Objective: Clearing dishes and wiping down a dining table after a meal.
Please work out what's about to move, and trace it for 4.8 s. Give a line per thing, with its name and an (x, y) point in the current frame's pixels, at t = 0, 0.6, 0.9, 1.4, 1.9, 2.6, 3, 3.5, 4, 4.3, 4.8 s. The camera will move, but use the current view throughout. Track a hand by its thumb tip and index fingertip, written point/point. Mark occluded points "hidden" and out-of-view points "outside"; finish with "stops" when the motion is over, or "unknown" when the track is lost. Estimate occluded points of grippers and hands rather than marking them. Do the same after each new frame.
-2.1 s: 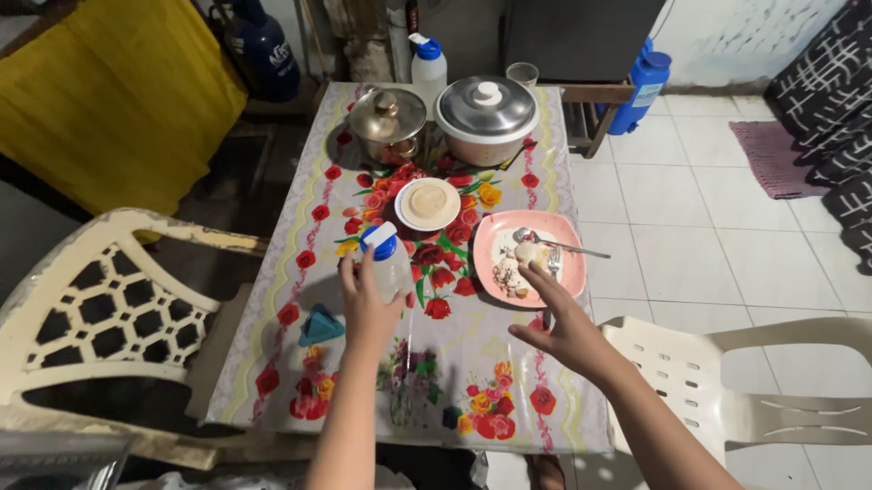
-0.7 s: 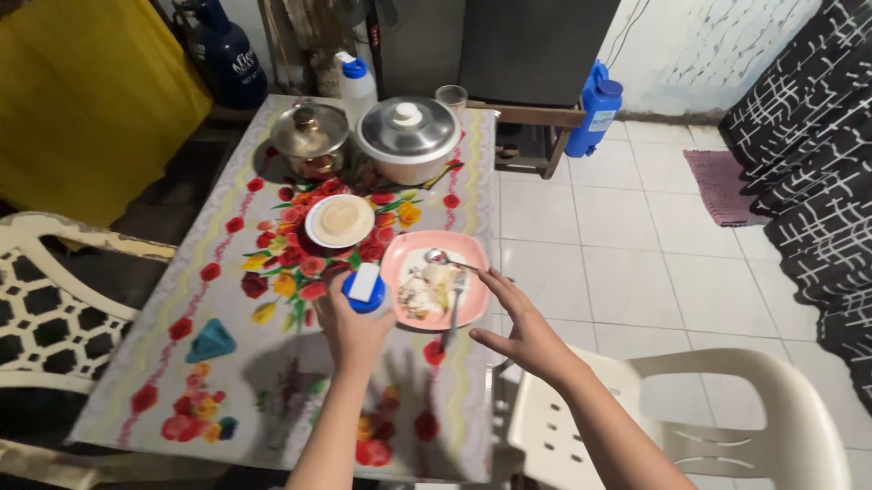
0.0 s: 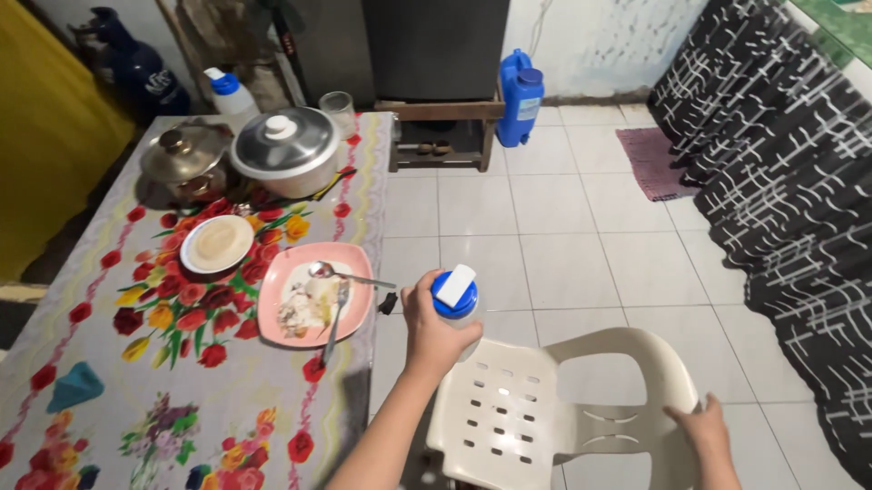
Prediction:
translucent water bottle with blue cap: (456, 308) (510, 331) (501, 335) (517, 297) (578, 224) (529, 87) (463, 50) (408, 13) outside outside outside
white plastic chair with slotted seat: (559, 415) (532, 407) (489, 410) (477, 379) (515, 299) (515, 299) hidden hidden hidden hidden hidden
dark gray lower refrigerator door: (433, 48) (433, 48) (433, 48) (433, 48) (433, 48) (433, 48) (433, 48) (433, 48) (433, 48) (433, 48) outside
left hand: (475, 324)/(438, 273) (524, 351)/(493, 297) (513, 355)/(486, 302) (532, 313)/(500, 267) (595, 234)/(554, 191) (557, 77)/(491, 37) (487, 40)/(430, 9) (427, 8)/outside outside outside outside
right hand: (666, 408)/(714, 393) (617, 374)/(629, 355) (563, 369)/(571, 344) (538, 368)/(542, 330) (598, 282)/(584, 246) (537, 132)/(524, 77) (469, 79)/(452, 48) (424, 36)/(398, 2) outside outside outside

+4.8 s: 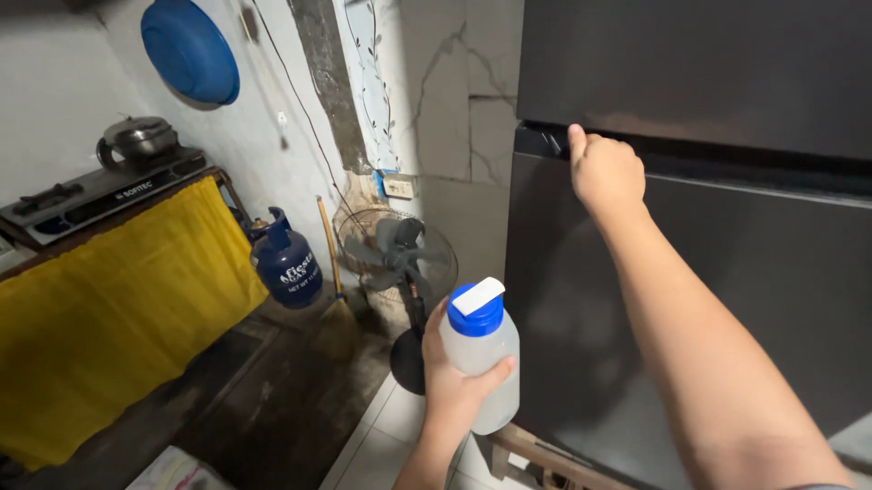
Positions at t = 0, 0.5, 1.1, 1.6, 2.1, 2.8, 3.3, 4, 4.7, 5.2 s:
translucent water bottle with blue cap: (481, 354) (468, 331) (421, 323) (422, 365) (450, 393) (580, 390) (627, 416) (634, 428) (580, 412) (580, 412)
dark gray lower refrigerator door: (688, 313) (681, 314) (663, 309) (698, 365) (713, 394) (738, 442) (754, 443) (770, 460) outside outside
left hand: (508, 360)/(447, 299) (495, 341)/(430, 288) (459, 334)/(394, 289) (481, 373)/(435, 318) (506, 407)/(473, 349) (615, 441)/(619, 364) (631, 457)/(659, 396) (627, 464)/(656, 404) (402, 414)/(417, 389) outside/(233, 444)
right hand: (572, 132)/(581, 154) (587, 118)/(582, 162) (645, 139)/(637, 172) (770, 292)/(817, 254) outside/(509, 471) outside/(583, 471) outside/(587, 479) outside (430, 469)/(403, 428) outside/(297, 482)

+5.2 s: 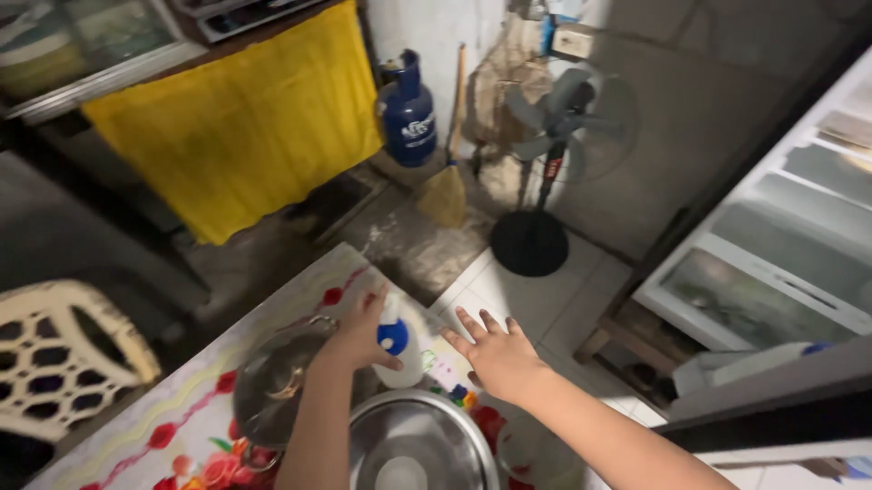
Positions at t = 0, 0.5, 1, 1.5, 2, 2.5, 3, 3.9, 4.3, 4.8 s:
translucent water bottle with blue cap: (396, 348) (394, 350) (399, 346) (393, 342) (411, 341) (413, 340) (606, 312) (845, 390) (859, 402) outside
dark gray lower refrigerator door: (777, 415) (777, 415) (777, 415) (777, 415) (777, 415) (777, 415) outside outside outside outside
left hand: (398, 369)/(385, 282) (397, 360)/(386, 315) (403, 350)/(400, 330) (390, 372)/(405, 315) (423, 371)/(408, 304) (415, 362)/(399, 307) (588, 343)/(589, 274) (800, 418)/(862, 359) (834, 437)/outside (841, 453)/outside
right hand: (475, 380)/(447, 330) (461, 381)/(432, 330) (457, 388)/(428, 334) (471, 397)/(448, 348) (482, 398)/(463, 354) (528, 395)/(513, 352) (629, 451)/(635, 416) outside/(699, 466) outside/(704, 459) outside/(714, 461)

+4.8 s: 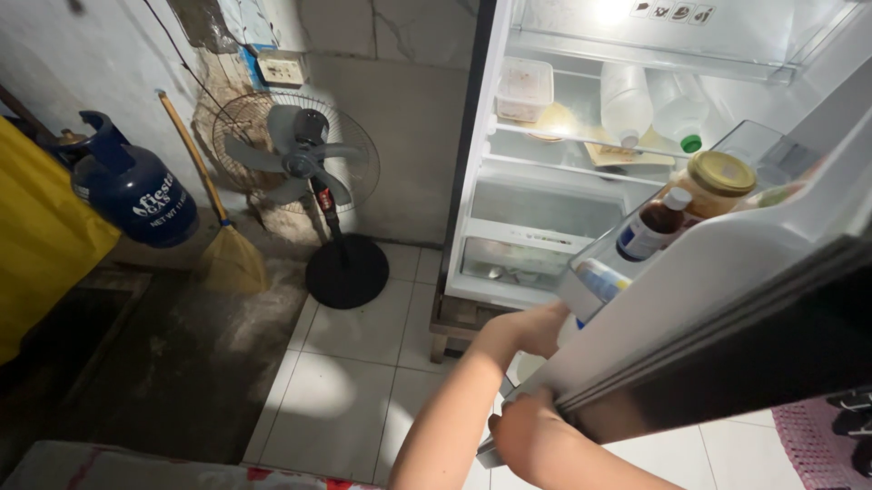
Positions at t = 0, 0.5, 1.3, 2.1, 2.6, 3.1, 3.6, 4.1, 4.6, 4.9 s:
translucent water bottle with blue cap: (568, 331) (550, 342) (536, 319) hidden hidden hidden hidden hidden hidden hidden
dark gray lower refrigerator door: (715, 327) (713, 334) (687, 259) (654, 219) (603, 225) (564, 192) (558, 189) (528, 279) stops
left hand: (571, 366)/(586, 293) (535, 375)/(558, 314) (471, 331)/(464, 296) (562, 391)/(536, 341) (443, 325)/(423, 292) (480, 237)/(450, 191) (474, 222)/(442, 169) (485, 288)/(459, 226) outside/(357, 470) outside
right hand: (523, 449)/(508, 426) (521, 436)/(514, 414) (480, 409)/(451, 343) (529, 380)/(523, 361) (496, 312)/(479, 286) (501, 240)/(493, 194) (504, 250)/(490, 206) (480, 306)/(461, 265) (403, 481)/(356, 442) outside

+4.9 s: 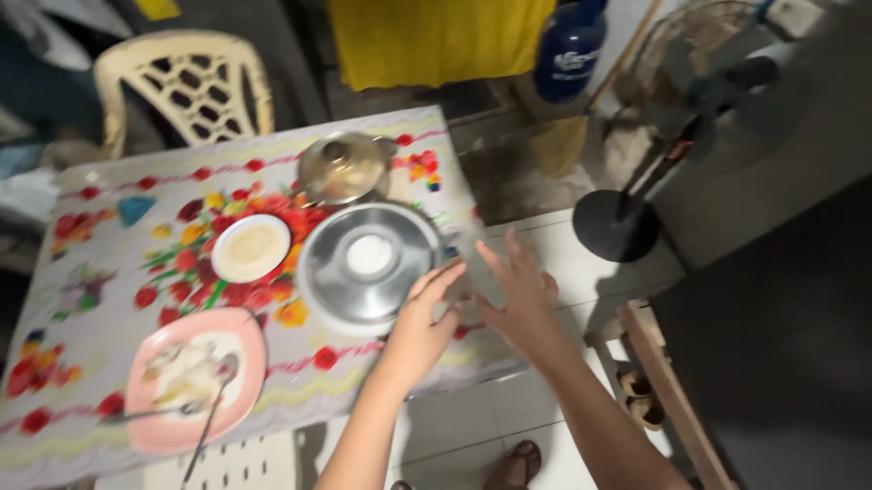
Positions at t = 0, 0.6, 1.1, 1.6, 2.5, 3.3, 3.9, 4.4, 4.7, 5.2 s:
small cream saucer: (252, 248) (252, 248) (252, 248) (252, 248) (252, 248) (255, 235) (253, 219) (251, 216) (222, 219) (202, 274)
white bowl with blue rim: (252, 250) (252, 250) (252, 250) (252, 250) (252, 250) (250, 229) (238, 230) (238, 230) (238, 230) (279, 244)
left hand: (457, 310)/(462, 266) (356, 369)/(358, 329) (315, 400)/(313, 365) (299, 342)/(287, 309) (264, 274)/(250, 258) (254, 262)/(249, 245) (235, 224)/(247, 213) (221, 223)/(229, 225) (187, 234)/(181, 231) (189, 296)/(194, 289)
right hand: (476, 305)/(481, 247) (390, 363)/(381, 304) (330, 417)/(301, 359) (334, 357)/(315, 312) (264, 283)/(266, 258) (261, 270)/(253, 232) (273, 222)/(250, 202) (249, 240)/(223, 224) (276, 268)/(273, 244) (303, 267)/(315, 263)

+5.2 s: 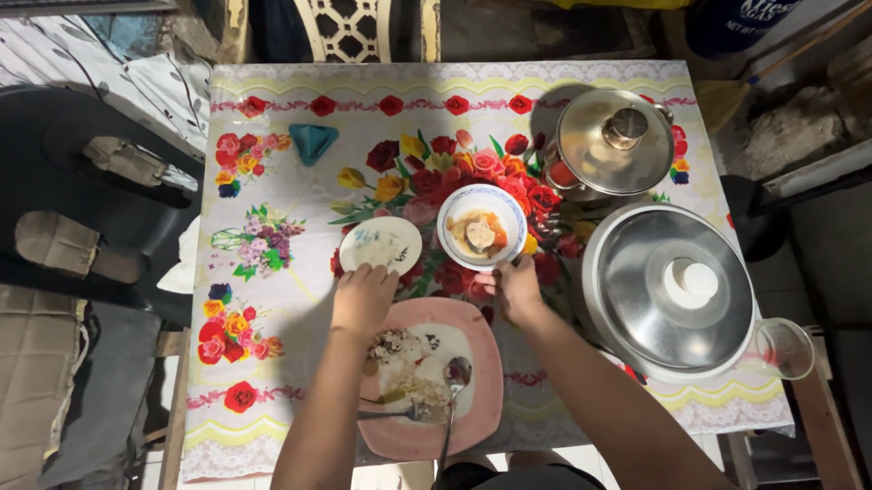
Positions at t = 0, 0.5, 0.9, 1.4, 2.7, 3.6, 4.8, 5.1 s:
white bowl with blue rim: (481, 227) (498, 247) (524, 291) (570, 367) (546, 371) stops
metal spoon: (451, 404) (451, 404) (451, 404) hidden (443, 414) (456, 412) (462, 421) (449, 463)
metal fork: (391, 414) (391, 414) (391, 414) (391, 414) (387, 421) (448, 393) (453, 408) (436, 454)
left hand: (389, 288)/(392, 278) (415, 294)/(420, 276) (470, 300)/(464, 271) (538, 370)/(532, 331) (338, 452)/(341, 411) (456, 434)/(443, 428) (351, 432)/(352, 435) (352, 443)/(358, 446)
right hand: (499, 258)/(506, 251) (520, 277)/(516, 272) (544, 318)/(542, 312) (583, 373)/(576, 367) (438, 453)/(444, 449) (466, 422)/(457, 430) (484, 444)/(484, 434) (479, 486)/(483, 474)

